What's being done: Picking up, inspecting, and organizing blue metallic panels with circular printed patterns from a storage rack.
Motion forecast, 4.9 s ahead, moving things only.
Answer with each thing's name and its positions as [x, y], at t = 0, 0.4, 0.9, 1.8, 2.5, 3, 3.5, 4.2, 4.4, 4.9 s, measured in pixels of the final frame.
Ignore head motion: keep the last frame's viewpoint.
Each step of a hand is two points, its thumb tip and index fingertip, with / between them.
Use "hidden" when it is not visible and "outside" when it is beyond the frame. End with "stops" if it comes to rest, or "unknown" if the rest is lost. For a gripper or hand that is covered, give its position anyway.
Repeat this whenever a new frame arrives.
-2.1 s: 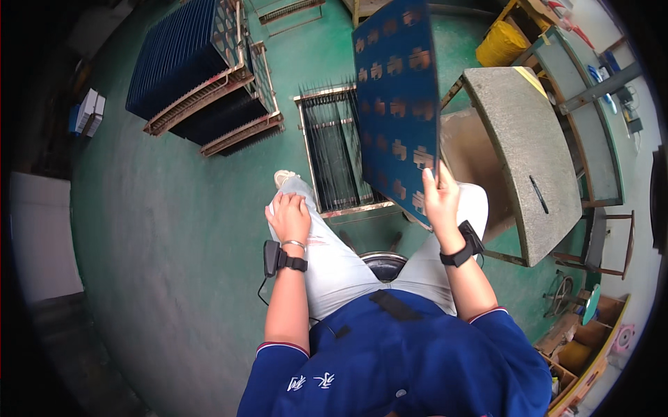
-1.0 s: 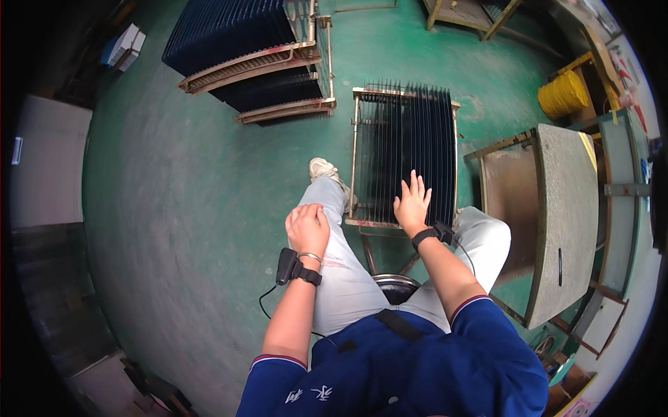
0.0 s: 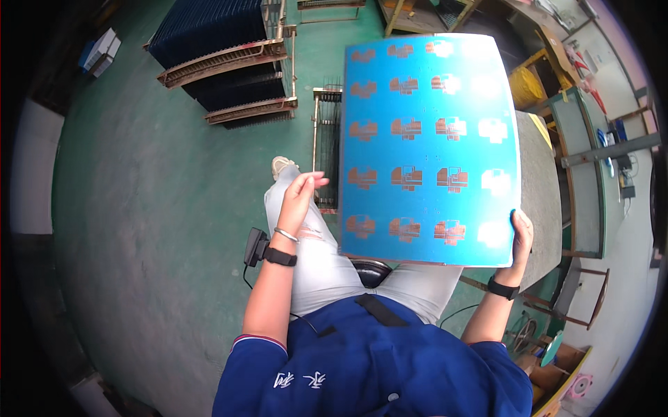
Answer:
blue panel with copper patterns: [428, 148] [419, 159] [420, 164] [404, 185] [411, 200] [432, 214] [413, 186] [396, 154] [396, 150] [382, 150]
left hand: [309, 179]/[318, 178] [326, 195]/[334, 174] [251, 185]/[294, 158] [251, 217]/[267, 202] [236, 220]/[239, 214] [272, 214]/[266, 183] [293, 206]/[297, 182] [290, 229]/[277, 184] [284, 227]/[268, 185] [235, 211]/[238, 190]
right hand: [516, 212]/[503, 204] [507, 226]/[494, 214] [505, 209]/[497, 186] [533, 230]/[528, 211] [523, 227]/[523, 219] [525, 230]/[522, 216] [518, 232]/[508, 217] [507, 220]/[508, 207] [505, 223]/[506, 210] [488, 235]/[491, 207]

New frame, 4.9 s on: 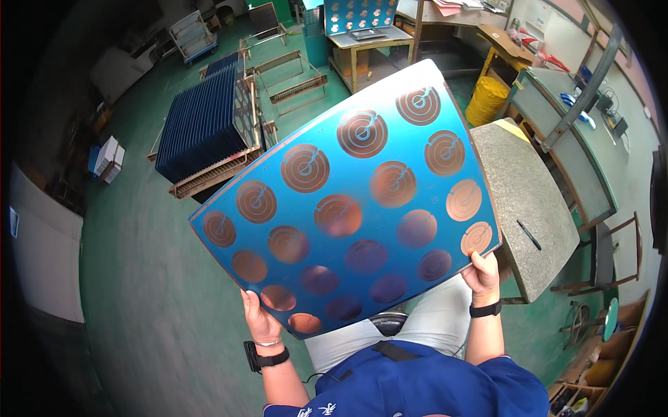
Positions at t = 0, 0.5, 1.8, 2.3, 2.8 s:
blue panel with copper patterns: [350, 219] [352, 224] [363, 208] [353, 206] hidden
left hand: [250, 290]/[250, 274] [247, 292]/[247, 277] [309, 276]/[311, 271] [300, 280]/[302, 275] [298, 282]/[300, 277]
right hand: [473, 255]/[471, 229] [470, 257]/[466, 230] [381, 238]/[384, 218] [363, 227]/[362, 211] [359, 250]/[361, 239]

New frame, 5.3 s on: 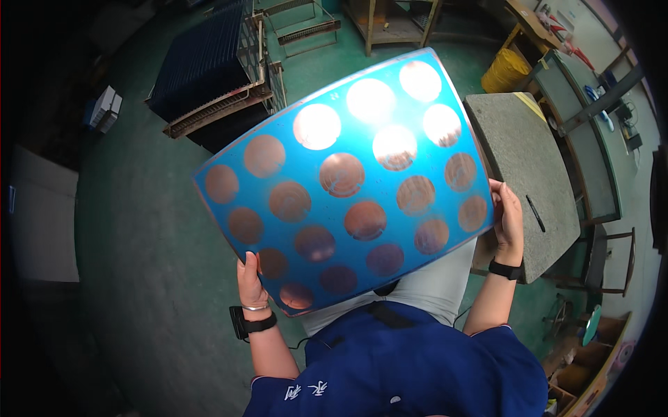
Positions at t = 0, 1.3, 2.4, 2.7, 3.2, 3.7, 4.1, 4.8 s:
blue panel with copper patterns: [353, 190] [406, 206] [368, 169] [361, 165] [357, 159] [361, 166] [401, 131] [365, 149]
left hand: [248, 251]/[257, 256] [268, 233]/[276, 211] [271, 250]/[263, 222] [268, 255]/[254, 225] [266, 249]/[253, 223] [274, 241]/[266, 222] [342, 233]/[350, 225] [301, 224]/[302, 221]
right hand: [505, 183]/[487, 180] [523, 219]/[511, 202] [494, 196]/[491, 183] [489, 201]/[488, 179] [486, 207]/[482, 182] [471, 205]/[453, 182] [455, 195]/[451, 183] [384, 182]/[388, 162]

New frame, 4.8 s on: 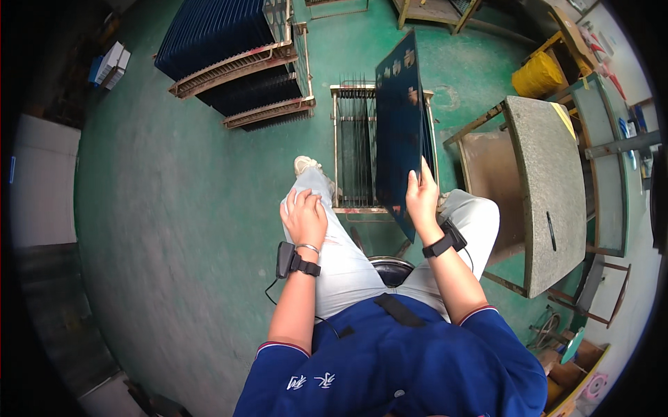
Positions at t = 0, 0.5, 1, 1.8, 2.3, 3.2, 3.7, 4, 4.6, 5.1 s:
blue panel with copper patterns: [399, 133] [382, 132] hidden hidden hidden hidden hidden hidden hidden hidden
blue panel with copper patterns: hidden hidden hidden [415, 129] [426, 157] [428, 118] [420, 190] [415, 203] [437, 263] [453, 217]
left hand: [317, 204]/[318, 200] [309, 204]/[311, 201] [310, 206]/[310, 202] [313, 199]/[313, 197] [329, 214]/[343, 194] [333, 235]/[346, 207] [277, 230]/[286, 208] [265, 227]/[273, 216] [281, 254]/[269, 240] [282, 220]/[283, 195]
right hand: [414, 173]/[421, 152] [389, 152]/[391, 134] [373, 177]/[380, 161] [483, 159]/[473, 158] [520, 218]/[505, 214] [500, 206]/[498, 178] [557, 222]/[552, 201] [533, 212]/[529, 196] [549, 218]/[556, 207] [561, 213]/[549, 196]

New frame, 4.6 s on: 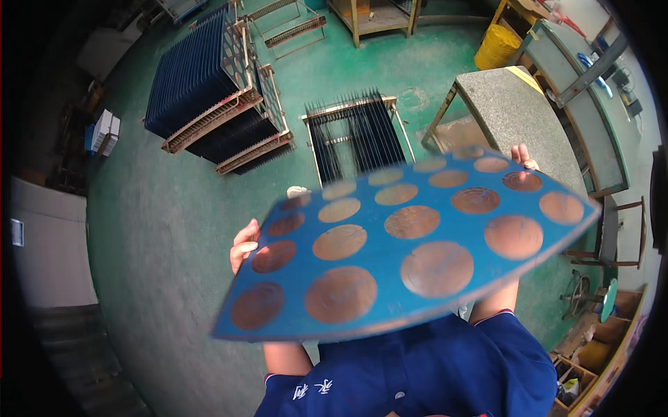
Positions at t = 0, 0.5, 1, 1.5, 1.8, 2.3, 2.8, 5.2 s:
blue panel with copper patterns: [402, 240] [406, 194] [383, 186] [347, 168] [350, 162] [350, 157] [370, 119] hidden
left hand: [267, 258]/[255, 248] [265, 231]/[264, 211] [272, 241]/[275, 226] [250, 249]/[244, 229] [256, 251]/[248, 229] [257, 249]/[246, 226] [310, 223]/[306, 209] outside
right hand: [519, 171]/[523, 158] [527, 161]/[507, 149] [509, 183]/[497, 168] [487, 174]/[480, 158] [487, 178]/[483, 164] [487, 176]/[484, 163] [407, 221]/[404, 193] unknown

